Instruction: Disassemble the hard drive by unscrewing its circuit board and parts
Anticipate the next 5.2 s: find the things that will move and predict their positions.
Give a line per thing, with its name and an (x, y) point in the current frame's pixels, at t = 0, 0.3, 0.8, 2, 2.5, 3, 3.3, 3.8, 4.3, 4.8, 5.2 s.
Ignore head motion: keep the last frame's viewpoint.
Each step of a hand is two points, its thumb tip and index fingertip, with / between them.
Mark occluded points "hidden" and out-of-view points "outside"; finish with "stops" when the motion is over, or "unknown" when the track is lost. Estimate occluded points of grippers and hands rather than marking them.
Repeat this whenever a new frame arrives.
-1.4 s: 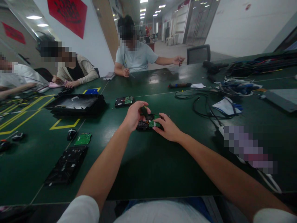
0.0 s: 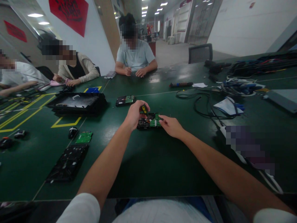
right hand: (160, 121)/(158, 116) (160, 121)/(158, 115) (160, 120)/(158, 116) (164, 121)/(165, 113) (156, 130)/(156, 117) (156, 129)/(155, 117) (157, 128)/(156, 117) (157, 128)/(156, 118) (159, 129)/(157, 118) (159, 129)/(158, 120) (160, 129)/(159, 121)

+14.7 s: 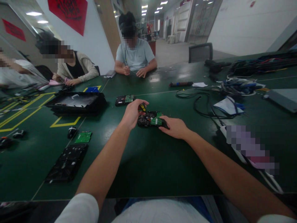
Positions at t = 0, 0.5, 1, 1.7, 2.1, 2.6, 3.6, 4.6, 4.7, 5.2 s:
left hand: (143, 101)/(147, 104) (148, 101)/(150, 103) (151, 102)/(150, 104) (151, 102)/(148, 103) (148, 102)/(147, 101) (146, 102)/(144, 101) stops

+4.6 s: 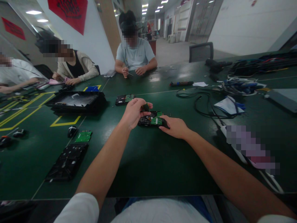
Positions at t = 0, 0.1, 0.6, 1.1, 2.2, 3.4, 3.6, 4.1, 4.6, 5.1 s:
left hand: (148, 101)/(145, 103) (147, 101)/(145, 103) (146, 101)/(146, 102) (146, 100)/(146, 101) (146, 100)/(147, 102) (146, 100)/(149, 102) (148, 101)/(150, 103) (143, 99)/(145, 103) (142, 99)/(145, 104) (146, 101)/(151, 104)
right hand: (160, 127)/(160, 117) (160, 127)/(160, 118) (160, 127)/(160, 118) (160, 127)/(160, 118) (160, 127)/(161, 117) (161, 122)/(160, 118) (162, 121)/(160, 118) (162, 121)/(161, 118) (162, 121)/(161, 118) (176, 119)/(167, 115)

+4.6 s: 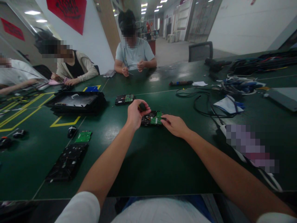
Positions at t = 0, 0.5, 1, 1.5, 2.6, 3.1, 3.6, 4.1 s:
black and yellow screwdriver: (142, 108) (145, 108) (146, 108) (145, 107) (149, 109) stops
left hand: (142, 99)/(145, 103) (146, 101)/(151, 104) (148, 102)/(149, 101) (147, 101)/(148, 101) (152, 99)/(154, 102) stops
right hand: (162, 120)/(161, 118) (176, 118)/(167, 115) (172, 115)/(168, 113) (176, 114)/(172, 107) (170, 116)/(168, 116) (171, 116)/(170, 117) (176, 113)/(174, 113) (174, 115)/(172, 116)

